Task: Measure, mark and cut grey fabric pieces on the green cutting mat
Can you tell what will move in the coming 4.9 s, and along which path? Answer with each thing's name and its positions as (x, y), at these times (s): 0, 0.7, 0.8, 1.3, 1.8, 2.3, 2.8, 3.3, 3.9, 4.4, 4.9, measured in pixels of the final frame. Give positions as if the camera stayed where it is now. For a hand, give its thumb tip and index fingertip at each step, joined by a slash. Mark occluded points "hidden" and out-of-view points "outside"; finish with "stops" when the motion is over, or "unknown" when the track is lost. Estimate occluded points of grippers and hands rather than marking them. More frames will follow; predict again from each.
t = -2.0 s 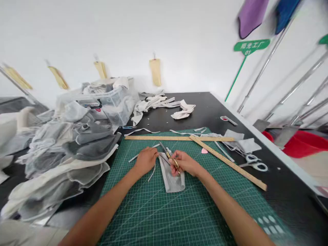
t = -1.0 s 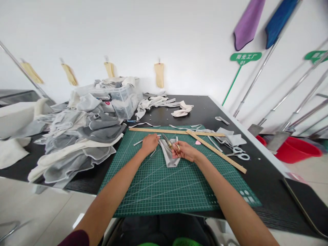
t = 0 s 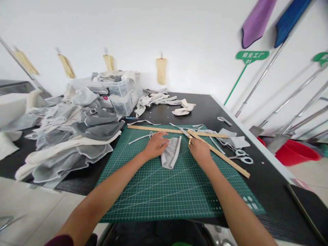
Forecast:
grey fabric piece: (171, 152) (166, 152) (166, 152) (164, 152) (163, 150) (162, 151) (162, 152) (163, 150) (161, 150) (163, 150) (165, 153)
left hand: (168, 143)/(170, 140) (165, 150)/(170, 145) (163, 147)/(167, 145) (163, 145)/(161, 143) (156, 146)/(161, 142) (151, 141)/(155, 138) (157, 143)/(153, 142) (149, 143)/(151, 137) (150, 141)/(149, 138) (148, 139)/(148, 140) (151, 142)/(148, 142)
right hand: (192, 144)/(192, 145) (170, 151)/(171, 152) (171, 150)/(174, 152) (169, 151)/(171, 152) (172, 145)/(171, 141) (174, 154)/(179, 156) (175, 151)/(173, 152) (184, 155)/(184, 147) (179, 148)/(182, 146) (181, 147)/(184, 146) (184, 148)/(181, 143)

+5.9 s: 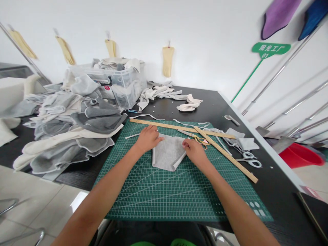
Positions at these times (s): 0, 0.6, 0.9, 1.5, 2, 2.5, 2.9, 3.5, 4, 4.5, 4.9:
grey fabric piece: (168, 152) (174, 152) (169, 139) (173, 136) (175, 134) (177, 141) (178, 162) (174, 153) (177, 154) (174, 158) (174, 158)
left hand: (163, 139)/(159, 138) (175, 140)/(171, 142) (166, 129)/(167, 128) (164, 128)/(160, 115) (163, 130)/(163, 129) (170, 136)/(168, 135) (182, 147)/(174, 151) (179, 144)/(175, 147) (180, 142)/(179, 142) (177, 137)/(177, 141) (176, 136)/(178, 139)
right hand: (186, 145)/(183, 145) (189, 132)/(188, 135) (177, 142)/(177, 143) (187, 136)/(189, 131) (194, 134)/(194, 132) (195, 131)/(195, 135) (181, 139)/(182, 140) (184, 137)/(186, 136) (187, 135)/(190, 134) (186, 136)/(186, 137) (184, 137)/(186, 141)

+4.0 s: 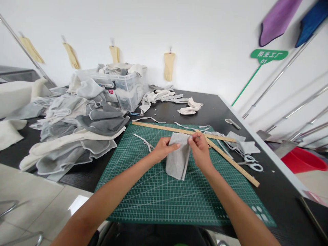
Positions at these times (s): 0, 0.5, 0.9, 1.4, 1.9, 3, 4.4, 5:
grey fabric piece: (178, 156) (175, 160) (175, 160) (176, 159) (177, 160) (178, 162) (182, 165) (179, 163)
left hand: (181, 145)/(181, 145) (178, 140)/(178, 144) (177, 139)/(179, 142) (176, 138)/(178, 139) (177, 139)/(179, 142) (179, 142)/(176, 148) (181, 144)/(179, 149) (178, 141)/(175, 145)
right hand: (188, 138)/(191, 136) (187, 139)/(187, 140) (185, 140)/(187, 144) (184, 141)/(187, 141) (186, 140)/(188, 142) (186, 141)/(188, 141) (185, 144)/(181, 145) (186, 145)/(183, 147)

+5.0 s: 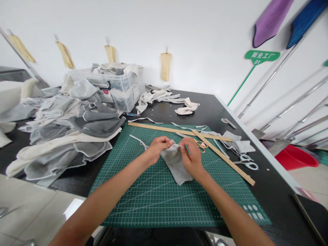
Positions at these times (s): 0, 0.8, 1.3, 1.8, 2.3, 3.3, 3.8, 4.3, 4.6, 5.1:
grey fabric piece: (176, 164) (175, 160) (176, 160) (175, 160) (176, 160) (186, 155) (178, 153) (174, 150) (173, 150) (172, 154)
left hand: (175, 142)/(172, 146) (176, 143)/(176, 146) (176, 143)/(176, 148) (176, 143)/(175, 147) (176, 145)/(178, 147) (181, 153)/(178, 147) (168, 135)/(170, 136) (172, 138)/(168, 133) (169, 142)/(167, 131) (181, 151)/(181, 143)
right hand: (183, 146)/(180, 148) (179, 145)/(176, 145) (179, 145)/(175, 145) (179, 146)/(175, 144) (178, 145)/(175, 145) (196, 139)/(194, 138) (197, 136)/(196, 137) (195, 134)/(195, 138) (191, 137)/(193, 134) (180, 143)/(180, 142)

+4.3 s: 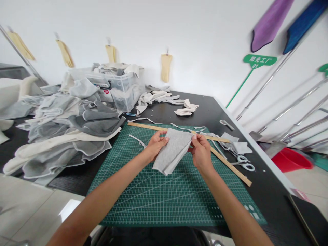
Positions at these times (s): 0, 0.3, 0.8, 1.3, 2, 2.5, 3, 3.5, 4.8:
grey fabric piece: (173, 150) (172, 150) (171, 154) (171, 156) (171, 158) (174, 153) (173, 154) (175, 162) (173, 153)
left hand: (172, 138)/(168, 133) (168, 142)/(167, 131) (180, 151)/(180, 143) (175, 143)/(178, 143) (178, 146)/(179, 148) (177, 148)/(176, 147) (176, 144)/(174, 145) (184, 154)/(175, 154) (170, 144)/(164, 146)
right hand: (194, 134)/(193, 138) (190, 137)/(192, 134) (179, 143)/(179, 142) (182, 145)/(182, 136) (179, 144)/(178, 144) (183, 141)/(183, 142) (187, 140)/(186, 142) stops

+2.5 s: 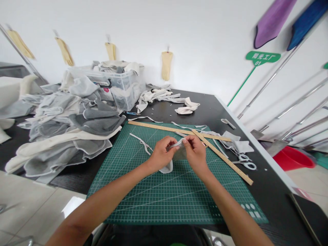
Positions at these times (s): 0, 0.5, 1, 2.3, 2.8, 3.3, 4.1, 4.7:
grey fabric piece: (175, 152) (175, 152) (176, 161) (174, 152) (175, 150) (169, 144) stops
left hand: (178, 147)/(177, 146) (177, 143)/(175, 144) (185, 153)/(176, 153) (171, 142)/(165, 145) (167, 136)/(161, 139) (149, 145)/(155, 147) (180, 168)/(180, 157) (178, 155)/(168, 157)
right hand: (184, 139)/(184, 141) (188, 138)/(187, 141) (189, 140)/(188, 142) (190, 140)/(188, 140) (189, 138)/(190, 141) (183, 150)/(183, 153) (183, 160)/(182, 162) (177, 154)/(176, 150)

